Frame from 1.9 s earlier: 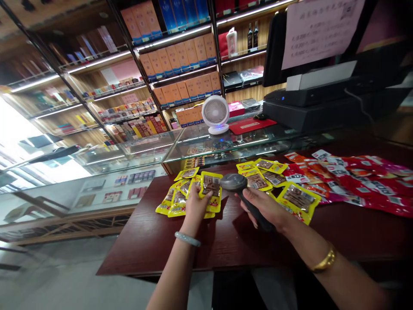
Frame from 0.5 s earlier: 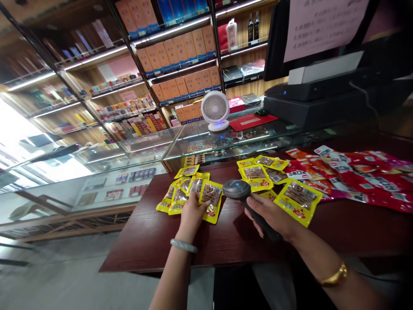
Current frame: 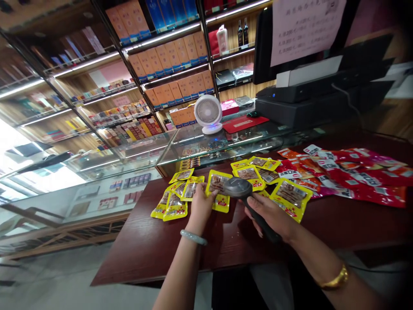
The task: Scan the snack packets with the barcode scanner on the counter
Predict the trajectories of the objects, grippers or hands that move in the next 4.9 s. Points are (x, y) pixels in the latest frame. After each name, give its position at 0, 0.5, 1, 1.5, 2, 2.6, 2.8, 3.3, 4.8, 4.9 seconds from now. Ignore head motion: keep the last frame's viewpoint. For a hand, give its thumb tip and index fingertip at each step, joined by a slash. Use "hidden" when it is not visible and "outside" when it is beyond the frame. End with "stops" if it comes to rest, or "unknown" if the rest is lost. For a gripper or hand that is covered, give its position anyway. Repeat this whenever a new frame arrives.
black barcode scanner: (247, 200) (268, 197) (230, 198) (230, 201) (232, 200) (247, 185) (231, 185) (200, 180) (256, 177) (259, 177)
yellow snack packet: (218, 189) (252, 170) (258, 174) (258, 174) (258, 174) hidden hidden hidden hidden hidden
yellow snack packet: (192, 188) (192, 188) (193, 189) (208, 194) (211, 180) (251, 168) (252, 169) (252, 169) hidden hidden
left hand: (215, 191)/(208, 187) (247, 175)/(243, 167) (194, 190)/(185, 190) (202, 192)/(200, 189) (203, 183)/(203, 178) (238, 173)/(238, 167) (213, 172)/(214, 169) (186, 177)/(186, 173) unknown
right hand: (247, 198)/(249, 209) (267, 195)/(268, 206) (227, 194)/(229, 204) (227, 198)/(229, 207) (229, 196)/(233, 207) (245, 182)/(247, 193) (230, 182)/(234, 193) (198, 173)/(199, 184) (256, 169)/(256, 181) (258, 170)/(258, 182)

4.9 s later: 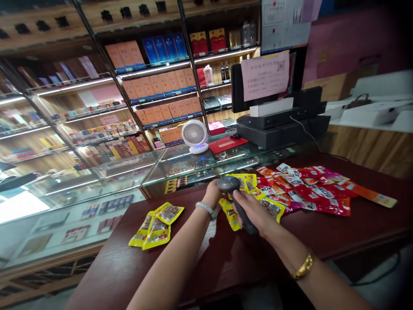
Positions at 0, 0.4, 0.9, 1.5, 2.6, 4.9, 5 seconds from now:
black barcode scanner: (235, 196) (218, 209) (199, 223) (205, 227) (241, 208) (204, 227) (210, 225)
yellow snack packet: (168, 213) (168, 213) (168, 213) (179, 212) (230, 184) (231, 190) (231, 190)
yellow snack packet: (157, 232) (157, 232) (157, 232) (157, 232) (157, 232) (181, 228) (187, 224)
right hand: (233, 190)/(234, 201) (215, 204)/(217, 214) (196, 217)/(201, 229) (202, 221)/(207, 231) (240, 204)/(240, 215) (203, 223)/(206, 234) (207, 222)/(211, 233)

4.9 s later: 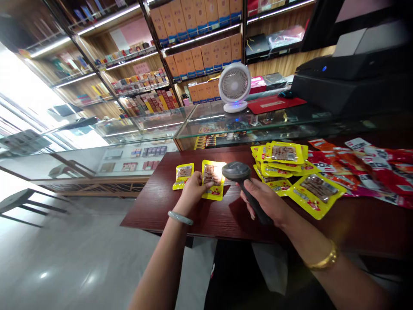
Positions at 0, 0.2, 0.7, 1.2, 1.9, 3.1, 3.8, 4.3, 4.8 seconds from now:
black barcode scanner: (245, 183) (252, 184) (310, 174) (338, 177) (246, 191) (309, 202) (387, 210) (372, 209) (345, 199)
yellow snack packet: (213, 179) (219, 177) (278, 148) (299, 153) (321, 167) stops
yellow snack packet: (184, 175) (184, 175) (184, 175) (184, 175) (184, 175) (257, 180) (292, 150) (288, 150) (284, 151)
left hand: (212, 183)/(205, 180) (219, 182)/(210, 178) (278, 154)/(268, 149) (300, 153)/(291, 140) (187, 181)/(177, 178) (250, 190)/(242, 187) (320, 178)/(309, 163) (303, 183)/(295, 176) (266, 152)/(256, 155)
right hand: (245, 180)/(244, 191) (251, 180)/(249, 191) (310, 171)/(303, 183) (344, 173)/(335, 188) (245, 190)/(246, 200) (312, 201)/(304, 212) (399, 209)/(372, 219) (380, 208)/(360, 218) (351, 198)/(334, 205)

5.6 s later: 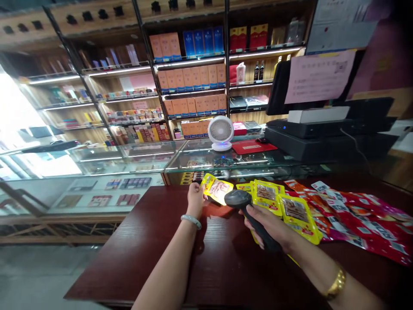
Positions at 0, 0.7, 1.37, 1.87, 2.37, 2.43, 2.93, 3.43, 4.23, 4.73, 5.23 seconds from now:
black barcode scanner: (247, 213) (259, 225) (302, 239) (302, 229) (296, 236) (294, 237) (293, 242) (296, 244) (247, 235) (280, 233) (306, 238)
yellow snack packet: (217, 189) (195, 191) (199, 190) stops
yellow snack packet: hidden hidden (265, 205) (263, 205) (206, 198) (200, 197) (195, 200) stops
yellow snack packet: hidden hidden hidden hidden (258, 199) (258, 199) (258, 199) (254, 203) (189, 212) (197, 215) (197, 215)
left hand: (205, 184)/(199, 189) (189, 188)/(182, 187) (264, 200)/(252, 199) (250, 211)/(243, 211) unknown
right hand: (247, 204)/(244, 214) (258, 222)/(257, 232) (303, 233)/(299, 246) (305, 227)/(296, 235) (297, 234)/(294, 247) (297, 236)/(293, 247) (296, 240)/(291, 252) (299, 242)/(294, 252) (247, 230)/(245, 241) (281, 229)/(277, 241) (308, 235)/(303, 248)

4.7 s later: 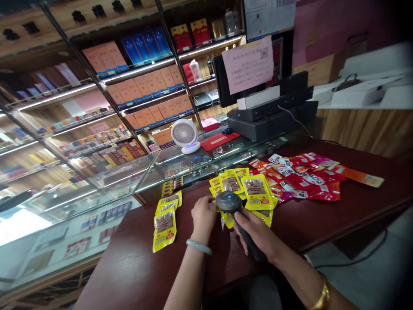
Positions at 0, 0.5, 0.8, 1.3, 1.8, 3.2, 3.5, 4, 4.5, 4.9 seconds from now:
black barcode scanner: (236, 215) (256, 211) (243, 217) (205, 239) (227, 227) (214, 236) (196, 248) (206, 238) (235, 223) (252, 214)
yellow snack packet: (231, 183) (231, 185) (223, 192) (175, 221) (156, 227) stops
yellow snack packet: hidden hidden hidden (222, 195) (222, 195) hidden (156, 235) (175, 228) (181, 223) (181, 223)
left hand: (213, 203)/(213, 201) (221, 189)/(220, 192) (213, 196)/(211, 199) (166, 224)/(164, 228) (198, 209)/(196, 213) unknown
right hand: (234, 212)/(236, 222) (256, 208)/(257, 220) (242, 214)/(245, 226) (202, 238)/(206, 246) (223, 224)/(226, 233) (210, 235)/(216, 245) (191, 246)/(197, 254) (202, 236)/(207, 244) (234, 221)/(236, 231) (251, 212)/(253, 221)

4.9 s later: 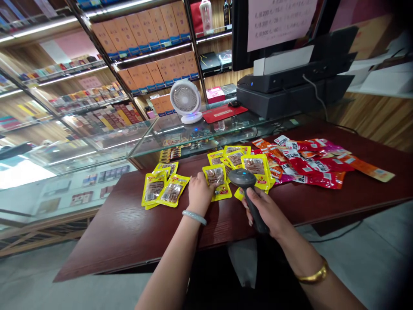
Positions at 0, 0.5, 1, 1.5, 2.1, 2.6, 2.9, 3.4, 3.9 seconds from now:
black barcode scanner: (247, 191) (229, 196) (226, 202) (247, 197) (235, 198) (229, 201) (204, 196) (203, 185) (229, 158)
yellow snack packet: (217, 181) (192, 189) (155, 195) (146, 198) stops
yellow snack packet: hidden hidden (223, 173) (223, 170) (206, 193) (196, 192) (175, 187) (158, 185) (158, 185)
left hand: (216, 184)/(206, 180) (200, 188)/(189, 182) (191, 188)/(180, 178) (225, 175)/(212, 171) (204, 198)/(194, 195) (197, 197)/(186, 197) (174, 192)/(165, 186) (187, 182)/(179, 173) (213, 164)/(208, 166)
right hand: (247, 189)/(246, 198) (228, 195)/(229, 202) (223, 201)/(224, 208) (247, 196)/(247, 204) (235, 198)/(237, 205) (229, 200)/(232, 209) (201, 193)/(205, 202) (200, 181)/(204, 191) (222, 150)/(227, 159)

